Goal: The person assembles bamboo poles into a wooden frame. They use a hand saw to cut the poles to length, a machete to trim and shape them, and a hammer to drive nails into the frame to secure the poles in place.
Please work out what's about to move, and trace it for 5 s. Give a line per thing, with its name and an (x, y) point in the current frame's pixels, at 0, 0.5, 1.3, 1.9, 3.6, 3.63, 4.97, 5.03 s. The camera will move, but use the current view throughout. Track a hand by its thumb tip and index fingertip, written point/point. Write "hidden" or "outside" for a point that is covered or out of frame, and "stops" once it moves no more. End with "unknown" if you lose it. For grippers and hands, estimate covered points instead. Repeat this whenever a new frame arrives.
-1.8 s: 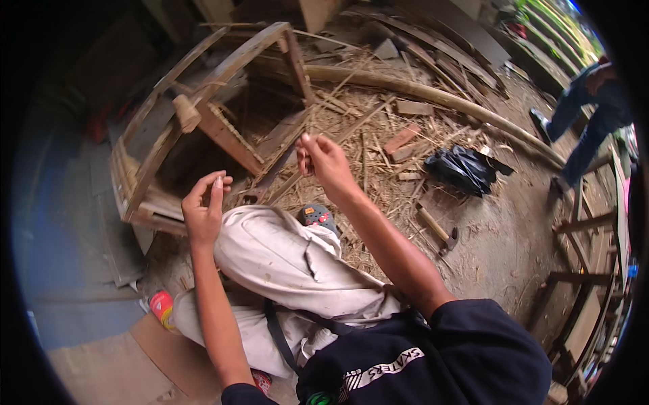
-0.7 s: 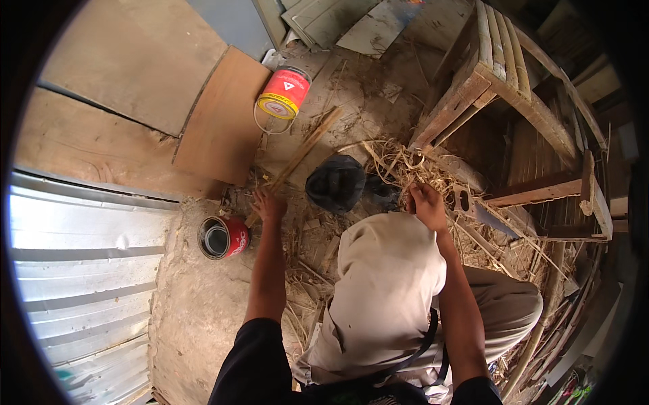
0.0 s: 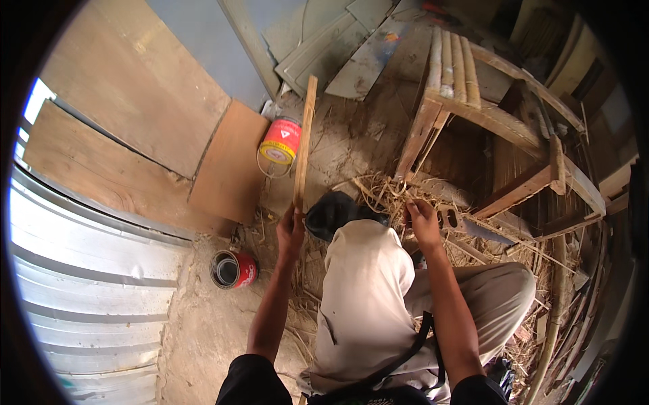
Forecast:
long bamboo pole: (304, 147) (442, 54) (501, 101) (520, 93) (498, 102) (497, 102) (489, 103) (490, 103)
left hand: (299, 213)/(297, 206) (435, 113)/(429, 97) (453, 127)/(467, 98) (460, 136)/(471, 104) (474, 98)/(469, 93) (475, 98)/(471, 92) (468, 106)/(472, 95) (468, 106)/(471, 95)
right hand: (408, 200)/(403, 207) (452, 162)/(439, 167) (473, 146)/(462, 155) (475, 158)/(466, 162) (484, 147)/(482, 147) (484, 147)/(484, 144) (482, 145)/(479, 146) (480, 145)/(476, 146)

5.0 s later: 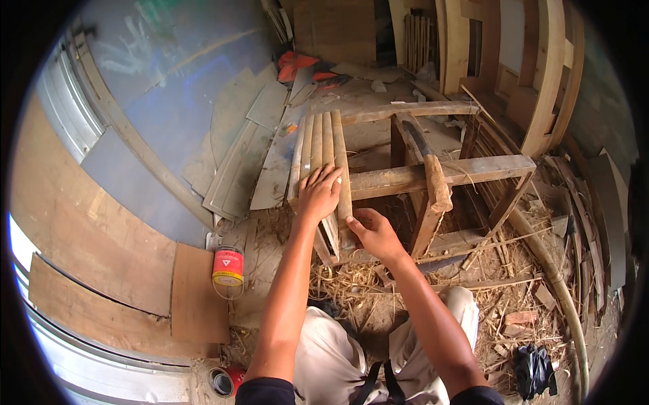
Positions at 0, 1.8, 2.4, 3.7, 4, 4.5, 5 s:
hand saw with wooden handle: (432, 265) (432, 265) (432, 265) (428, 273) (438, 272) (249, 45) outside
hammer with wooden handle: hidden (473, 400) (468, 383) (451, 302) stops
left hand: (337, 182)/(340, 167) (475, 350)/(484, 341) (473, 308)/(473, 298) (320, 218)/(326, 223) (308, 259)/(315, 273) (256, 72)/(304, 93) outside
right hand: (348, 217)/(355, 214) (463, 385)/(474, 388) (477, 357)/(483, 358) (388, 293)/(391, 280) (424, 290)/(435, 279) unknown

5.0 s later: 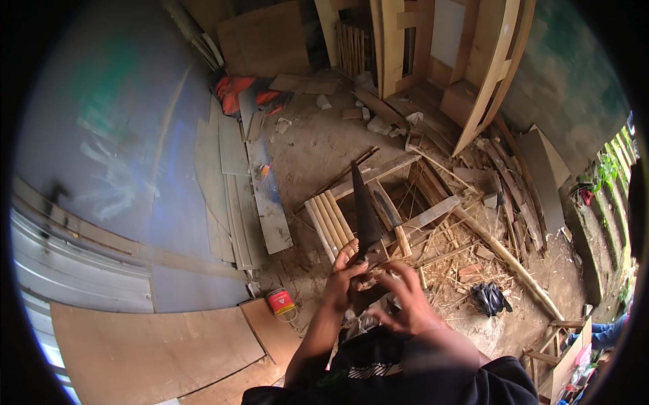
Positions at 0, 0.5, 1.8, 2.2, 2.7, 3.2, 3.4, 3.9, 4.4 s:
long bamboo pole: (340, 216) (340, 216) (349, 230) (351, 238) (349, 244) stops
hand saw with wooden handle: (366, 228) (412, 120) (335, 244) (341, 265) (341, 266) (337, 270) (338, 271) (339, 268) (353, 261)
left hand: (364, 266)/(359, 242) (381, 223)/(370, 198) (353, 222)/(353, 228) (315, 238)/(319, 227) (367, 248)/(362, 243) (368, 254)/(352, 250) (366, 251)/(353, 251) stops
right hand: (376, 306)/(384, 272) (394, 234)/(389, 230) (327, 283)/(314, 284) (325, 291)/(313, 287) (315, 279)/(307, 279) (307, 280)/(301, 279) (309, 279)/(302, 280) (312, 270)/(309, 273) (332, 265)/(329, 268)

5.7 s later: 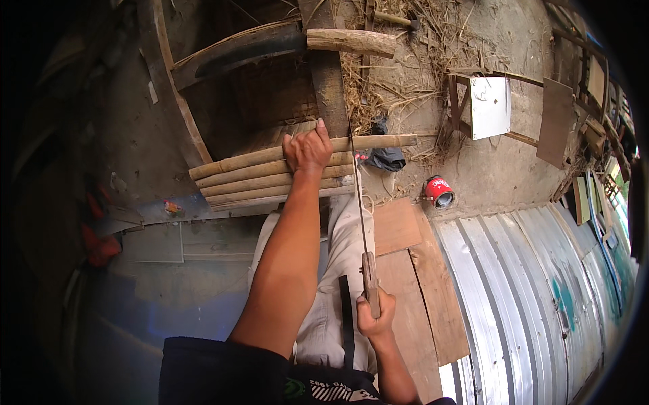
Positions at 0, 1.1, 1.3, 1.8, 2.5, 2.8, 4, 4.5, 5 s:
hand saw with wooden handle: (362, 221) (355, 165) (352, 156) (354, 157) (352, 146) (361, 224) (353, 136) (354, 136) (353, 130)
right hand: (359, 287)/(361, 290) (338, 212)/(347, 222) (332, 212)/(341, 223) (345, 208)/(348, 218) (349, 200)/(350, 207) (356, 295)/(358, 297) (348, 203)/(351, 210) (350, 205)/(353, 211) (353, 195)/(354, 203)

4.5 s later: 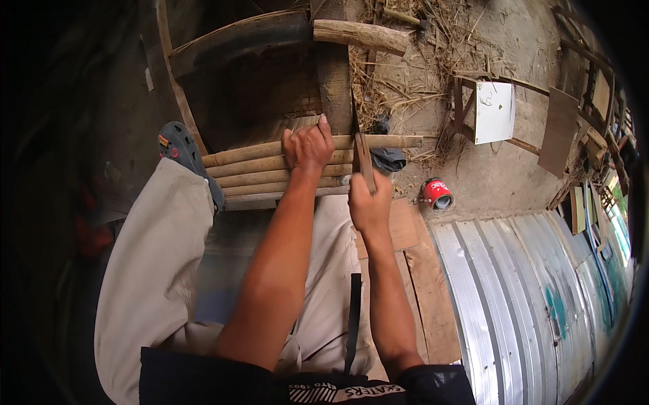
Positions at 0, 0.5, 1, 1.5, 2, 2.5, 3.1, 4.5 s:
hand saw with wooden handle: (359, 134) (358, 128) (360, 128) (354, 123) (356, 140) (357, 143) (356, 123) (359, 223)
left hand: (322, 118)/(318, 137) (322, 119)/(316, 139) (322, 118)/(316, 139) (334, 115)/(313, 134) (325, 93)/(311, 116) (320, 96)/(314, 113) stops
right hand: (351, 206)/(353, 212) (355, 196)/(356, 205) (354, 184)/(354, 195) (342, 164)/(343, 172) (348, 182)/(347, 192) (349, 186)/(348, 200) (349, 163)/(348, 169) (345, 275)/(347, 276)

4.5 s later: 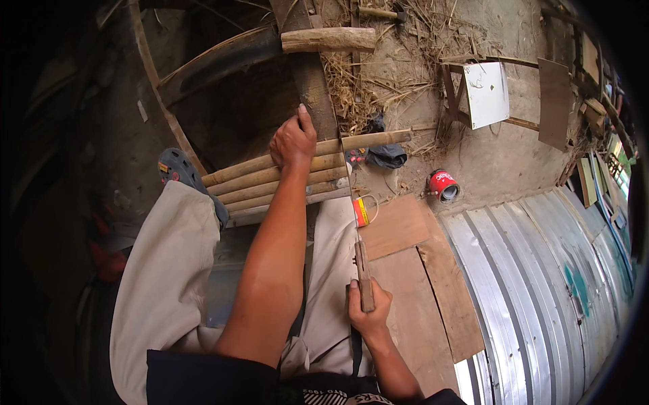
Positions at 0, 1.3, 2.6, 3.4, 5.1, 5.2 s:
hand saw with wooden handle: (356, 223) (347, 203) (356, 208) (356, 226) (352, 187) (362, 234)
left hand: (304, 107)/(303, 120) (311, 131)/(298, 137) (315, 134)/(298, 154) (318, 137)/(301, 155) stops
right hand: (348, 275)/(350, 276) (342, 268)/(347, 275) (355, 258)/(360, 265) (352, 273)/(353, 275) (348, 233)/(350, 233) (361, 297)/(362, 275)

